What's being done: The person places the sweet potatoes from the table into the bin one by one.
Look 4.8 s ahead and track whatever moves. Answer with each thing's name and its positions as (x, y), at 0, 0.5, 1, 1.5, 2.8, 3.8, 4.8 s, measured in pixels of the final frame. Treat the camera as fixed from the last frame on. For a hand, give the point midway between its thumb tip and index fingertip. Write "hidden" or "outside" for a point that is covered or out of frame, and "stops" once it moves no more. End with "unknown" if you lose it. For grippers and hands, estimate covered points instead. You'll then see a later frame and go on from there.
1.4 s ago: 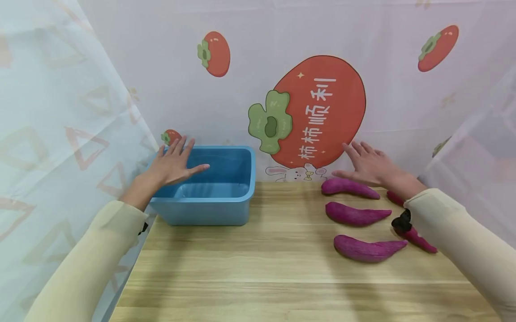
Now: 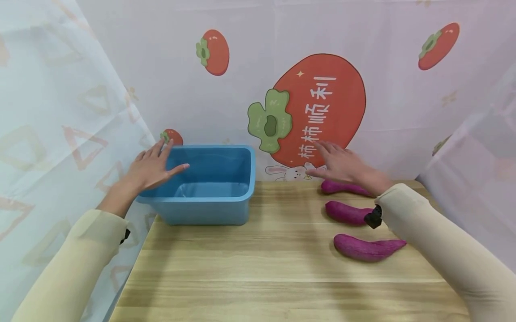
left hand: (178, 153) (173, 156) (170, 157) (167, 160) (164, 166) stops
right hand: (311, 156) (298, 157) (288, 159) (276, 162) (252, 171) (243, 174) (244, 173)

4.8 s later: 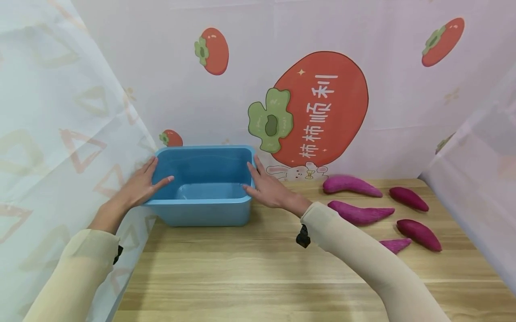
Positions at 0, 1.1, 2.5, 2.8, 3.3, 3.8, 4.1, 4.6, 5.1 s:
blue plastic bin: (202, 186) (216, 186) (241, 184) (245, 184) (256, 184) (264, 184) (268, 184) stops
left hand: (162, 168) (177, 168) (201, 165) unknown
right hand: (245, 174) (260, 174) (285, 174) (291, 174) (301, 175) (310, 175) (314, 175) stops

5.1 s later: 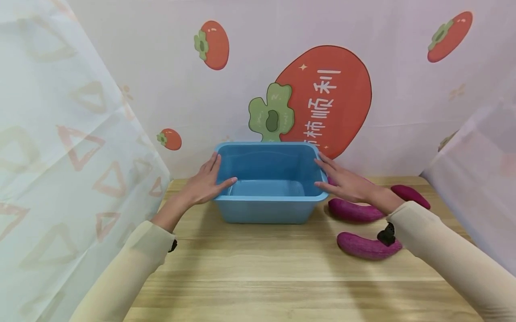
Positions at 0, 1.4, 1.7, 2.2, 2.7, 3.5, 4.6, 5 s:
right hand: (317, 172) (337, 189) (338, 196) (342, 208) (344, 218) (347, 235) (349, 246) (348, 246)

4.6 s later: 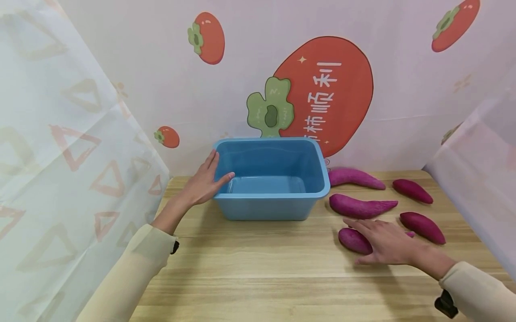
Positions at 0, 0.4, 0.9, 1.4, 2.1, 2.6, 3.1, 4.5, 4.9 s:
long purple sweet potato: (373, 242) (373, 242) (373, 242) (373, 242) (372, 239) (372, 239) (374, 238) (378, 214) (380, 208)
right hand: (350, 243) (349, 243) (348, 243) (347, 243) (346, 239) (347, 239) (349, 238) (351, 216) (352, 209)

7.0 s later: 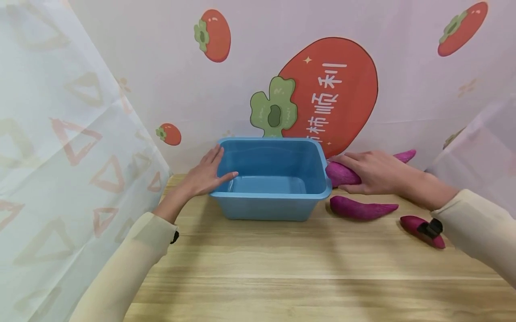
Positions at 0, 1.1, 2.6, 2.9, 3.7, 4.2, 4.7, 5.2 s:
long purple sweet potato: (368, 174) (336, 160) (301, 158) (298, 156) (286, 148) (283, 146) (277, 147) (272, 148)
right hand: (337, 178) (308, 166) (276, 164) (272, 161) (261, 154) (257, 151) (251, 152) (246, 152)

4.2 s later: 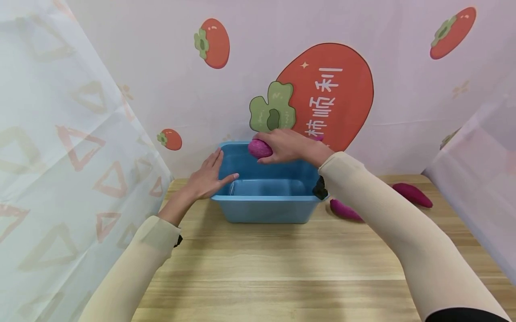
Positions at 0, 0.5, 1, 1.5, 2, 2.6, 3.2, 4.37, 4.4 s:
long purple sweet potato: (282, 148) (277, 150) (272, 151) (270, 178) (281, 185) stops
right hand: (256, 154) (250, 155) (245, 155) (244, 150) (248, 148) (254, 147) (259, 147) (269, 156) (270, 156)

